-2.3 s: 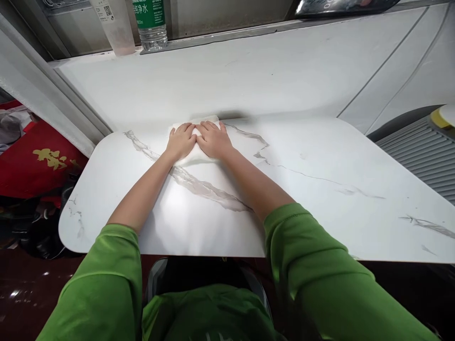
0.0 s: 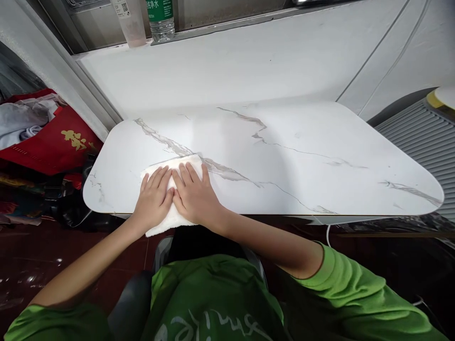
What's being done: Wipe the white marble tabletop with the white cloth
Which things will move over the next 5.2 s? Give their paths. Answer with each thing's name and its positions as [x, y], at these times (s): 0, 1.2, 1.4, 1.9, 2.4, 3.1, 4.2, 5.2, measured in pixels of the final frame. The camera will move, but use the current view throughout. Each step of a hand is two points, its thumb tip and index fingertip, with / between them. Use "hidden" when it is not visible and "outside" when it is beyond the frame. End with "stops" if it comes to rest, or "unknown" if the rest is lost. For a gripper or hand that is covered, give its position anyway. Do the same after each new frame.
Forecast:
white folded cloth: [173, 192] [171, 132] [171, 128] [172, 125] [173, 128] [167, 169] [136, 186] [147, 131]
left hand: [170, 187]/[173, 171] [167, 126]/[171, 118] [168, 122]/[171, 115] [169, 117]/[173, 111] [170, 123]/[173, 115] [165, 164]/[168, 151] [135, 180]/[140, 167] [146, 125]/[146, 118]
right hand: [174, 190]/[172, 171] [172, 125]/[170, 119] [172, 120]/[170, 115] [173, 116]/[171, 113] [174, 122]/[172, 115] [167, 166]/[167, 151] [135, 184]/[137, 166] [147, 124]/[147, 121]

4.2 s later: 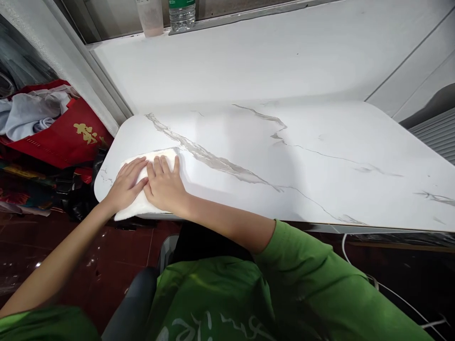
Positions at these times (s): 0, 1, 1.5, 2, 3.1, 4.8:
white folded cloth: [147, 183] [157, 126] [158, 120] [159, 124] [124, 194] [143, 127]
left hand: [147, 176]/[151, 163] [157, 119]/[157, 112] unknown
right hand: [146, 181]/[149, 162] [159, 119]/[158, 115] [160, 114]/[159, 111] [162, 119]/[161, 114] [118, 194]/[124, 174] [143, 121]/[143, 117]

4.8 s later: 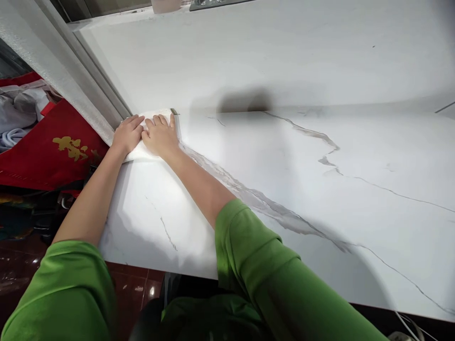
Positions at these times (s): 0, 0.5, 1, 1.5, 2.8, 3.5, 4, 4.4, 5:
white folded cloth: [146, 135] [149, 127] [149, 132] [164, 180] [186, 156] [187, 125] [188, 124] [198, 137] [245, 234]
right hand: [146, 129]/[145, 123] [149, 118]/[148, 115] [151, 128]/[151, 120] [166, 181]/[164, 161] [189, 155]/[186, 140] [189, 120]/[186, 109] [189, 117]/[185, 110] [201, 135]/[195, 124] [256, 239]/[241, 205]

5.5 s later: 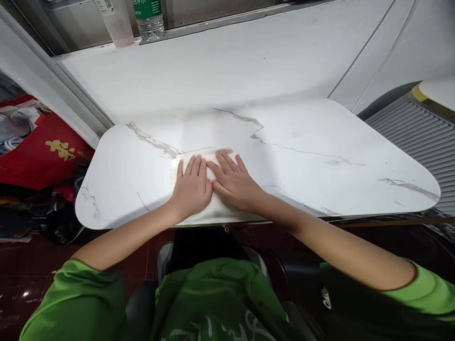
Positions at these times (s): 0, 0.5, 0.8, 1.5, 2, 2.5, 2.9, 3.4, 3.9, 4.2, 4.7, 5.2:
white folded cloth: [209, 183] [199, 139] [197, 125] [198, 123] [226, 162] [270, 198] [268, 188] [249, 145] [240, 117] [241, 115] [242, 120] [272, 164]
left hand: [206, 179]/[204, 161] [196, 135]/[197, 124] [195, 120]/[197, 111] [195, 119]/[197, 109] [223, 159]/[221, 143] [278, 195]/[269, 170] [274, 185]/[266, 162] [250, 138]/[249, 125] [241, 111]/[245, 105] [241, 107]/[248, 102] [241, 117]/[246, 107] [273, 158]/[269, 143]
right hand: [210, 178]/[205, 163] [202, 133]/[198, 125] [200, 118]/[194, 111] [201, 117]/[197, 108] [229, 158]/[221, 143] [282, 194]/[268, 169] [277, 183]/[263, 159] [255, 137]/[244, 125] [245, 108]/[234, 104] [244, 104]/[236, 102] [247, 115]/[239, 106] [280, 159]/[266, 142]

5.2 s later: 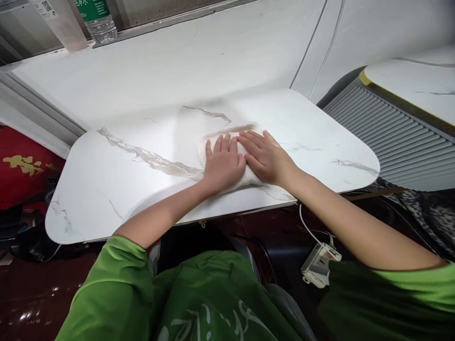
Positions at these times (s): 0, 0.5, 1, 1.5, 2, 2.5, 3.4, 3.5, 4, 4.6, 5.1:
white folded cloth: [238, 159] [278, 180] [275, 165] [247, 124] [238, 109] [238, 110] [329, 177] [340, 180] [340, 176] [329, 152] [295, 121]
left hand: [237, 153]/[234, 139] [290, 180]/[279, 157] [282, 162]/[277, 145] [253, 117]/[252, 110] [245, 95]/[246, 95] [243, 96]/[246, 92] [358, 178]/[337, 154] [369, 180]/[350, 158] [372, 174]/[351, 153] [350, 145]/[337, 131] [297, 116]/[303, 106]
right hand: [244, 154]/[231, 139] [293, 175]/[273, 155] [283, 159]/[268, 141] [255, 117]/[246, 107] [244, 100]/[235, 93] [244, 101]/[238, 91] [351, 172]/[325, 147] [362, 175]/[337, 149] [369, 167]/[335, 145] [347, 137]/[322, 127] [306, 109]/[292, 101]

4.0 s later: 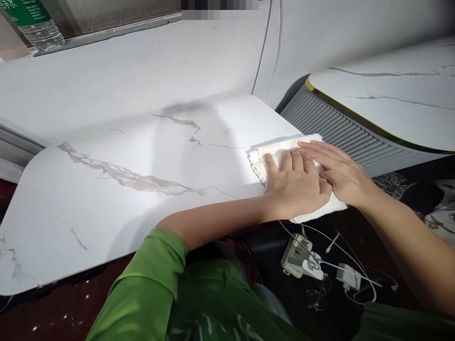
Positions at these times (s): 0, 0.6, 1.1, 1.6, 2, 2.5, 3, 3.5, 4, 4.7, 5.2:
white folded cloth: [299, 177] [288, 155] [258, 128] [248, 115] [242, 111] [239, 106] [234, 117] [230, 175] [229, 180] [215, 131] [209, 118]
left hand: [322, 176]/[304, 156] [303, 149]/[291, 136] [258, 124]/[262, 113] [249, 109]/[250, 105] [244, 105]/[248, 100] [239, 98]/[241, 94] [236, 113]/[235, 104] [234, 174]/[234, 157] [232, 172]/[229, 155] [217, 122]/[216, 114] [213, 107]/[213, 101]
right hand: [320, 168]/[291, 149] [300, 141]/[280, 132] [265, 116]/[253, 109] [251, 107]/[240, 101] [247, 103]/[237, 98] [244, 96]/[235, 91] [241, 109]/[233, 102] [235, 168]/[224, 150] [235, 172]/[222, 155] [222, 123]/[217, 114] [217, 107]/[212, 104]

